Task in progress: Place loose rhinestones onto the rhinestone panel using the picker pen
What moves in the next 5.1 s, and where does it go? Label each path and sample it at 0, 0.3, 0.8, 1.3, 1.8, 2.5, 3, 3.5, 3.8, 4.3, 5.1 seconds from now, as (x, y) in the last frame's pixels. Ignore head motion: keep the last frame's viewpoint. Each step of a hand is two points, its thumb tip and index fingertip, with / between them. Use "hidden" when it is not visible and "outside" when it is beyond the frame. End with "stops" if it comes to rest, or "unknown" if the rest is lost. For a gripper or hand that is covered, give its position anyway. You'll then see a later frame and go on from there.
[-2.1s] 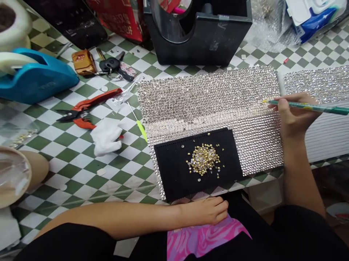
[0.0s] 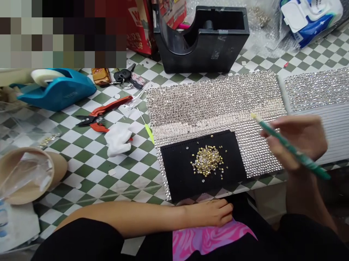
green picker pen with yellow tip: (288, 145) (260, 147) (241, 151) (242, 151) (245, 150) (276, 142) (317, 98) (314, 100) (313, 104) (246, 153) (244, 150)
right hand: (264, 134)/(269, 119) (232, 148)/(229, 143) (220, 152)/(215, 148) (221, 152)/(216, 147) (222, 151)/(217, 147) (254, 140)/(249, 137) (289, 96)/(287, 98) (286, 99)/(282, 99) (290, 104)/(288, 100) (221, 153)/(217, 150) (221, 152)/(217, 149)

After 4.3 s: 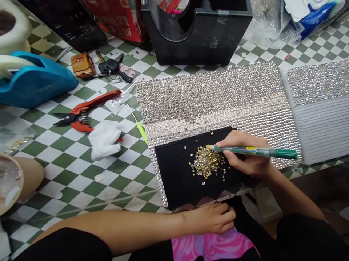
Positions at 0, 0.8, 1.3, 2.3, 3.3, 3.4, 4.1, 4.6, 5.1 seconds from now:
green picker pen with yellow tip: (252, 151) (250, 148) (293, 133) (323, 93) (227, 145) (220, 146) (321, 98) (319, 98) (322, 102)
right hand: (224, 151)/(219, 148) (224, 150)/(219, 148) (253, 131)/(249, 129) (293, 93)/(289, 94) (203, 148)/(199, 147) (199, 149)/(195, 148) (293, 99)/(289, 95) (289, 95)/(284, 95) (292, 102)/(288, 100)

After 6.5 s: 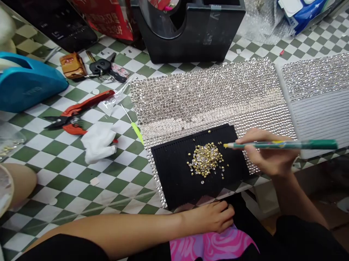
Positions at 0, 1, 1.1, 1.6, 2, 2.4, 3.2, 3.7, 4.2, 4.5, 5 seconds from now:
green picker pen with yellow tip: (280, 145) (262, 146) (261, 146) (264, 146) (321, 99) (308, 94) (301, 117) (301, 125) (275, 152) (265, 153) (313, 97)
right hand: (245, 144)/(240, 142) (232, 147)/(228, 144) (231, 148)/(227, 145) (231, 147)/(227, 144) (300, 98)/(297, 96) (280, 93)/(276, 93) (274, 115)/(267, 116) (271, 119)/(275, 111) (239, 150)/(236, 142) (234, 153)/(230, 145) (292, 96)/(288, 95)

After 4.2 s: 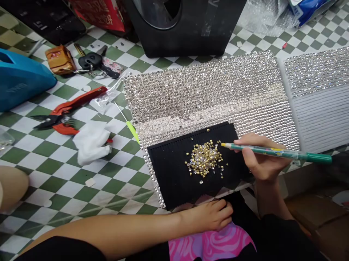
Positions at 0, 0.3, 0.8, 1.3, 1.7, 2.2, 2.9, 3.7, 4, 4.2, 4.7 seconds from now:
green picker pen with yellow tip: (276, 152) (266, 153) (317, 93) (308, 90) (309, 100) (309, 90) (316, 90) stops
right hand: (238, 149)/(235, 141) (234, 152)/(230, 144) (295, 93)/(291, 92) (278, 90)/(272, 90) (285, 96)/(280, 95) (282, 89)/(276, 91) (288, 88)/(282, 88) (284, 87)/(278, 88) stops

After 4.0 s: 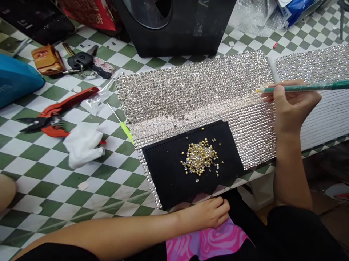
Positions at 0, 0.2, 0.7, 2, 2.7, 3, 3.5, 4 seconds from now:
green picker pen with yellow tip: (305, 88) (305, 88) (304, 88) (258, 142) (250, 144) (252, 142) stops
right hand: (276, 86)/(269, 88) (276, 86)/(270, 86) (274, 86)/(268, 86) (225, 144)/(219, 142) (220, 148)/(214, 144) (223, 145)/(217, 142) stops

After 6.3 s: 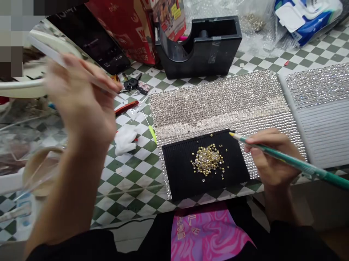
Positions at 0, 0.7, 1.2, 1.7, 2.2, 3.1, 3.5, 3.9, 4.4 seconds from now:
green picker pen with yellow tip: (289, 160) (254, 149) (254, 150) (255, 150) (259, 146) (258, 149) (303, 136) (315, 90) (302, 95)
translucent white plastic strip: (71, 64) (136, 122) (135, 123) (140, 125) (137, 125) (136, 125) (136, 125) (139, 128) (143, 129)
left hand: (97, 72)/(111, 65) (137, 129)/(148, 128) (139, 130)/(148, 130) (138, 134)/(152, 135) (137, 133)/(150, 136) (138, 131)/(150, 134) (134, 132)/(149, 132) (138, 138)/(151, 133) (139, 137)/(152, 131)
right hand: (250, 148)/(250, 142) (225, 148)/(224, 147) (227, 149)/(226, 150) (228, 149)/(226, 149) (234, 143)/(232, 147) (233, 146)/(231, 148) (270, 131)/(266, 134) (287, 89)/(291, 94) (276, 96)/(277, 100)

